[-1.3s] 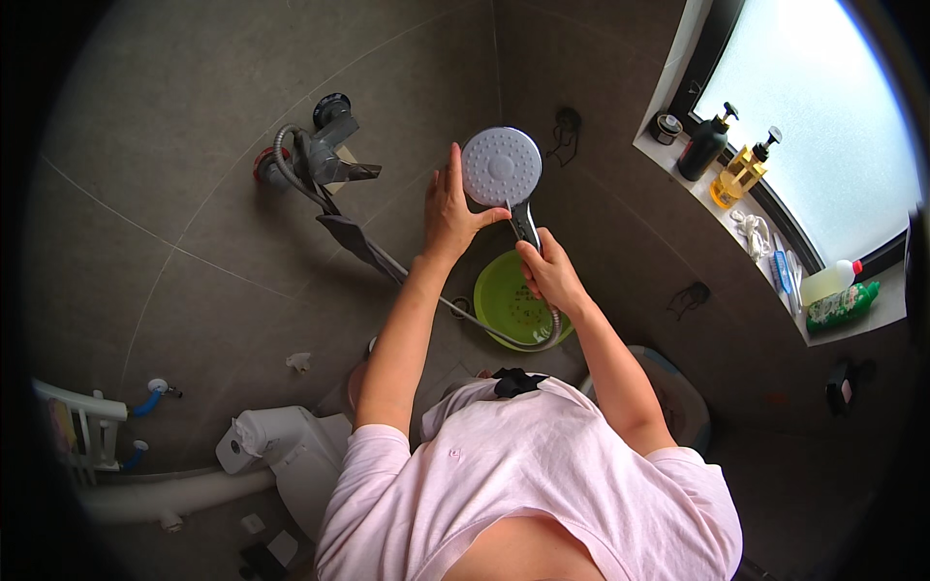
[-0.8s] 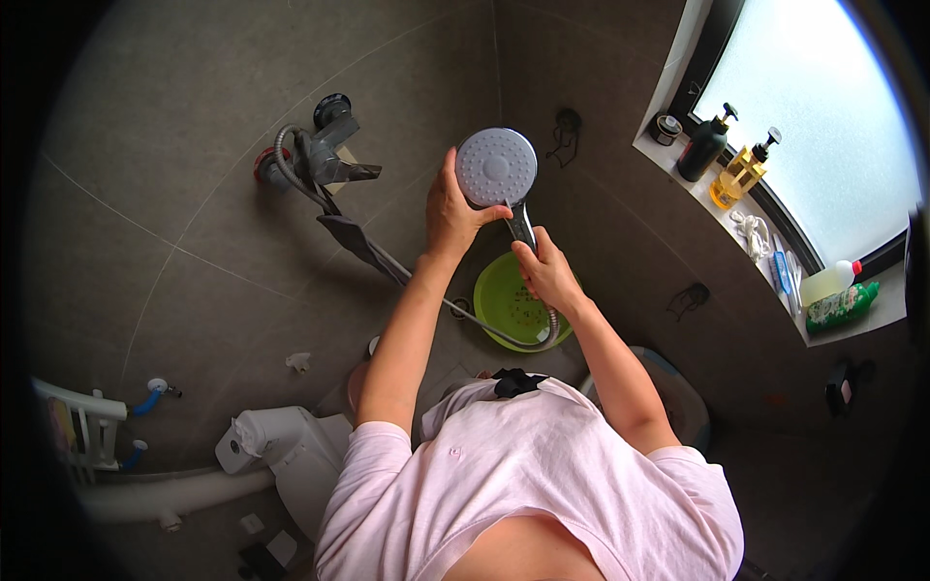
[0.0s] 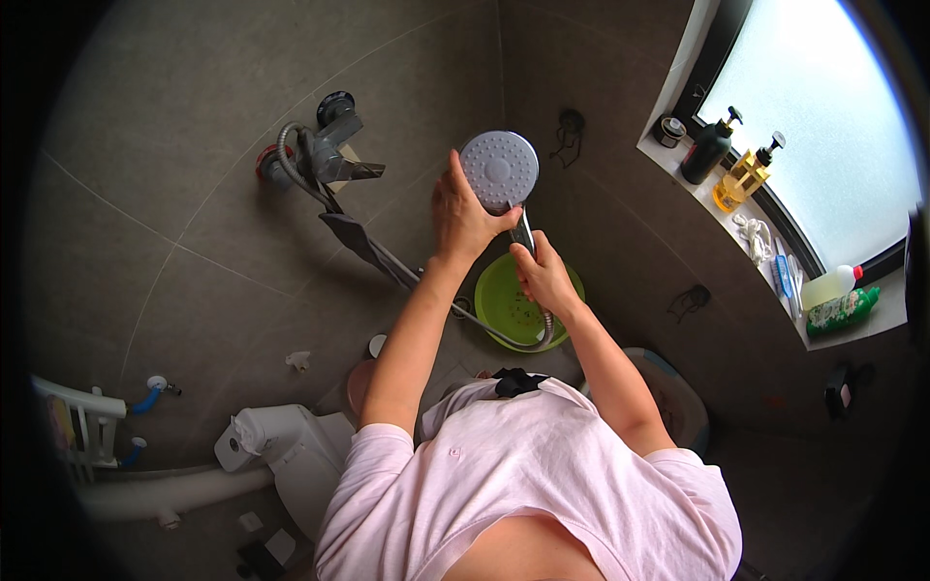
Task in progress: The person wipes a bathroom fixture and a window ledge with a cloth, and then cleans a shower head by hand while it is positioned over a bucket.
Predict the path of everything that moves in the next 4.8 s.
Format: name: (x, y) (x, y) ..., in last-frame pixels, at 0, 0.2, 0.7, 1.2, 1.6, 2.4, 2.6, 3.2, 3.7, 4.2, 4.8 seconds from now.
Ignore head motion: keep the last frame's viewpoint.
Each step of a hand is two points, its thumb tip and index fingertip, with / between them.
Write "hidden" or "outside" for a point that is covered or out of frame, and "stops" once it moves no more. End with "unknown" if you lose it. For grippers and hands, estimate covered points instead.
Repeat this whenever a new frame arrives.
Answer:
left hand: (516, 211)/(453, 150) (506, 207)/(451, 149) (496, 211)/(448, 155) (498, 217)/(451, 154) (493, 223)/(449, 150) (503, 214)/(441, 148) (505, 214)/(445, 145) (511, 218)/(446, 144) (505, 213)/(445, 150) (503, 212)/(436, 165) (521, 237)/(522, 243)
right hand: (512, 246)/(523, 255) (514, 244)/(526, 254) (513, 245)/(526, 255) (520, 246)/(533, 256) (519, 252)/(533, 260) (508, 249)/(522, 255) (508, 249)/(520, 258) (507, 249)/(518, 258) (504, 252)/(514, 260) (514, 231)/(520, 226) (522, 219)/(510, 224)

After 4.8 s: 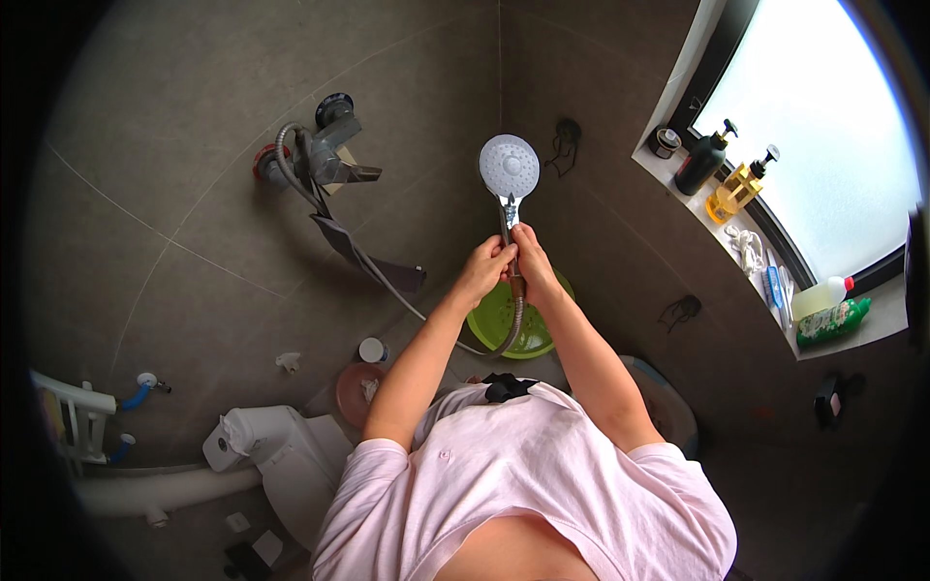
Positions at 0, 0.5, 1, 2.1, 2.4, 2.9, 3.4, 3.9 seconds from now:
chrome handheld shower head: (510, 183) (479, 166) (308, 119) (274, 152) (279, 155) (294, 139) (270, 159) (270, 159)
left hand: (515, 244)/(515, 250) (502, 243)/(498, 224) (326, 210)/(315, 191) (256, 187)/(245, 169) (259, 197)/(247, 177) (279, 192)/(255, 170) (494, 247)/(490, 244) (580, 310)/(582, 290)
right hand: (516, 226)/(505, 231) (511, 223)/(514, 192) (398, 103)/(383, 86) (328, 120)/(305, 116) (349, 109)/(325, 95) (363, 118)/(358, 109) (530, 261)/(538, 245) (666, 322)/(675, 314)

